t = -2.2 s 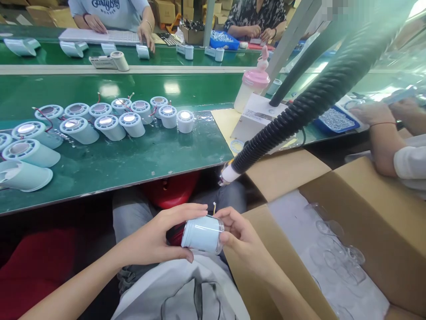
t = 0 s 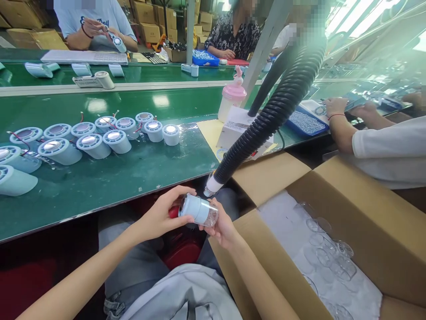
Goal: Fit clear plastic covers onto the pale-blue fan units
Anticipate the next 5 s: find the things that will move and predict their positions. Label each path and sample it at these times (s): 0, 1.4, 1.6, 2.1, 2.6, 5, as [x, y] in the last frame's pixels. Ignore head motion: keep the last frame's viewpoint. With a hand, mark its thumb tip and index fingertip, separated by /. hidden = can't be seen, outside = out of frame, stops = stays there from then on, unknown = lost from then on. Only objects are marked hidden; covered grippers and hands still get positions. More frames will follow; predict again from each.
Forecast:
pale-blue fan unit: [196, 210] [190, 230] [187, 241] [186, 247] [187, 253] [133, 89]
clear plastic cover: [208, 215] [204, 234] [200, 243] [201, 249] [201, 254] [135, 94]
left hand: [192, 218]/[197, 194] [185, 253]/[195, 209] [182, 269]/[194, 218] [176, 280]/[192, 221] [175, 288]/[193, 227] [142, 95]/[139, 91]
right hand: [211, 195]/[201, 207] [205, 240]/[203, 221] [202, 267]/[199, 234] [206, 253]/[199, 234] [204, 229]/[202, 241] unknown

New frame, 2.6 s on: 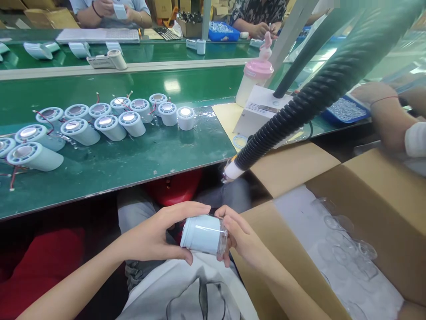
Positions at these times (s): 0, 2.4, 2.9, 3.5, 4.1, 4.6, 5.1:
pale-blue fan unit: [202, 235] [154, 86] [208, 82] stops
clear plastic cover: [216, 237] [156, 91] [208, 86] stops
pale-blue fan unit: [132, 124] [132, 124] [125, 137] [169, 218] [176, 219] [186, 207] [188, 216]
clear plastic cover: hidden hidden hidden [196, 216] [207, 214] [207, 209] [202, 219]
left hand: [190, 264]/[209, 211] [155, 70]/[151, 66] [141, 139]/[134, 125] [174, 195]/[180, 203] [185, 194]/[189, 206] [193, 213]/[192, 196] [194, 236]/[199, 202]

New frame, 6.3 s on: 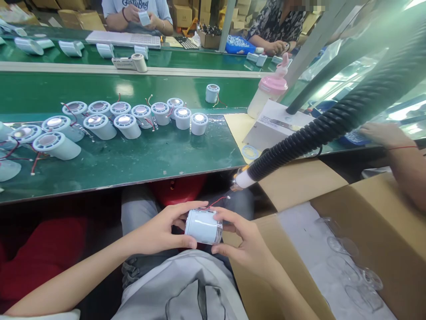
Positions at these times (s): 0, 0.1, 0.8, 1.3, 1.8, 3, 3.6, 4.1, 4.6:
pale-blue fan unit: [202, 227] [202, 228] [204, 232] [227, 194] [224, 190] [218, 236] [216, 239] [216, 239] [233, 197]
clear plastic cover: [213, 229] [214, 231] [218, 235] [238, 203] [232, 199] [236, 240] [233, 244] [232, 244] [241, 205]
left hand: [199, 244]/[208, 204] [198, 246]/[209, 206] [195, 257]/[209, 209] [226, 194]/[225, 174] [227, 190]/[223, 170] [200, 260]/[219, 215] [201, 262]/[220, 215] [200, 264]/[219, 214] [228, 202]/[234, 176]
right hand: [212, 248]/[212, 218] [212, 249]/[212, 217] [220, 242]/[216, 219] [235, 207]/[235, 196] [234, 201]/[227, 192] [229, 255]/[227, 221] [232, 225]/[226, 232] [229, 214]/[213, 248] [235, 192]/[220, 200]

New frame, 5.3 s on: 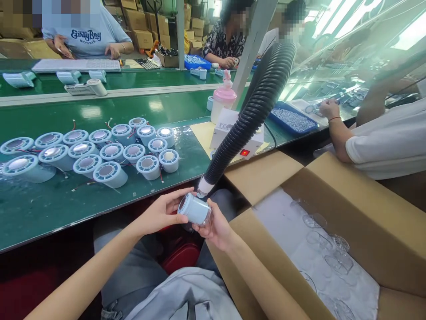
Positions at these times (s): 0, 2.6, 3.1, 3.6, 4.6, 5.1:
pale-blue fan unit: [194, 210] [132, 107] stops
clear plastic cover: [203, 214] [134, 111] stops
pale-blue fan unit: [148, 167] [143, 167] [132, 234] [163, 246] [173, 239] [172, 245]
clear plastic cover: hidden hidden [186, 248] [190, 230] [188, 239] [188, 244]
left hand: [189, 221]/[196, 190] [160, 173]/[146, 168] [135, 211]/[145, 221] [173, 234]/[178, 238] [175, 252]/[181, 218] [173, 270]/[183, 221]

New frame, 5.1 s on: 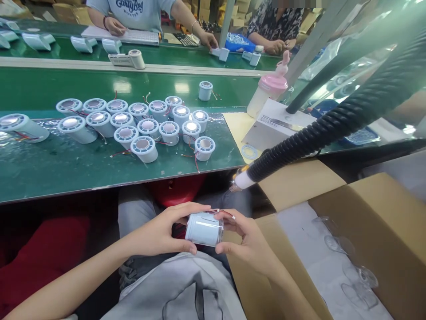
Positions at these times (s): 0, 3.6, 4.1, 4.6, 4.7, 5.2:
pale-blue fan unit: [144, 148] [138, 150] [163, 177] [159, 171] [169, 183] [179, 246]
clear plastic cover: hidden hidden hidden hidden [215, 238] [208, 220]
left hand: [198, 252]/[211, 208] [139, 151]/[127, 137] [161, 184]/[163, 167] [168, 175]/[158, 169] [163, 184]/[164, 176] [196, 223]/[195, 233]

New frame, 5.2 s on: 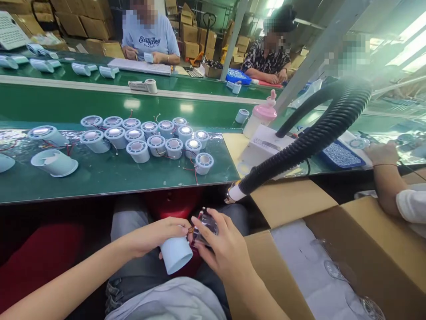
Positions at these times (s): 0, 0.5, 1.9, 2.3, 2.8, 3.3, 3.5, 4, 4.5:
pale-blue fan unit: [176, 253] [187, 237] [194, 248] [214, 218] [221, 206] [219, 207] [220, 207] [208, 242] [206, 257]
clear plastic cover: [205, 229] [200, 239] [208, 250] [223, 226] [227, 214] [223, 216] [224, 215] [221, 248] [223, 262]
left hand: [194, 230]/[192, 240] [192, 261]/[198, 226] [187, 278]/[201, 225] [214, 224]/[216, 195] [223, 201]/[223, 189] [225, 195]/[219, 200] [225, 193]/[220, 198] [200, 270]/[216, 223] [196, 291]/[219, 234]
right hand: [203, 241]/[193, 223] [205, 233]/[204, 248] [205, 272]/[207, 234] [223, 234]/[226, 217] [230, 218]/[229, 207] [234, 209]/[223, 209] [235, 209]/[225, 207] [216, 270]/[222, 240] [224, 287]/[222, 244]

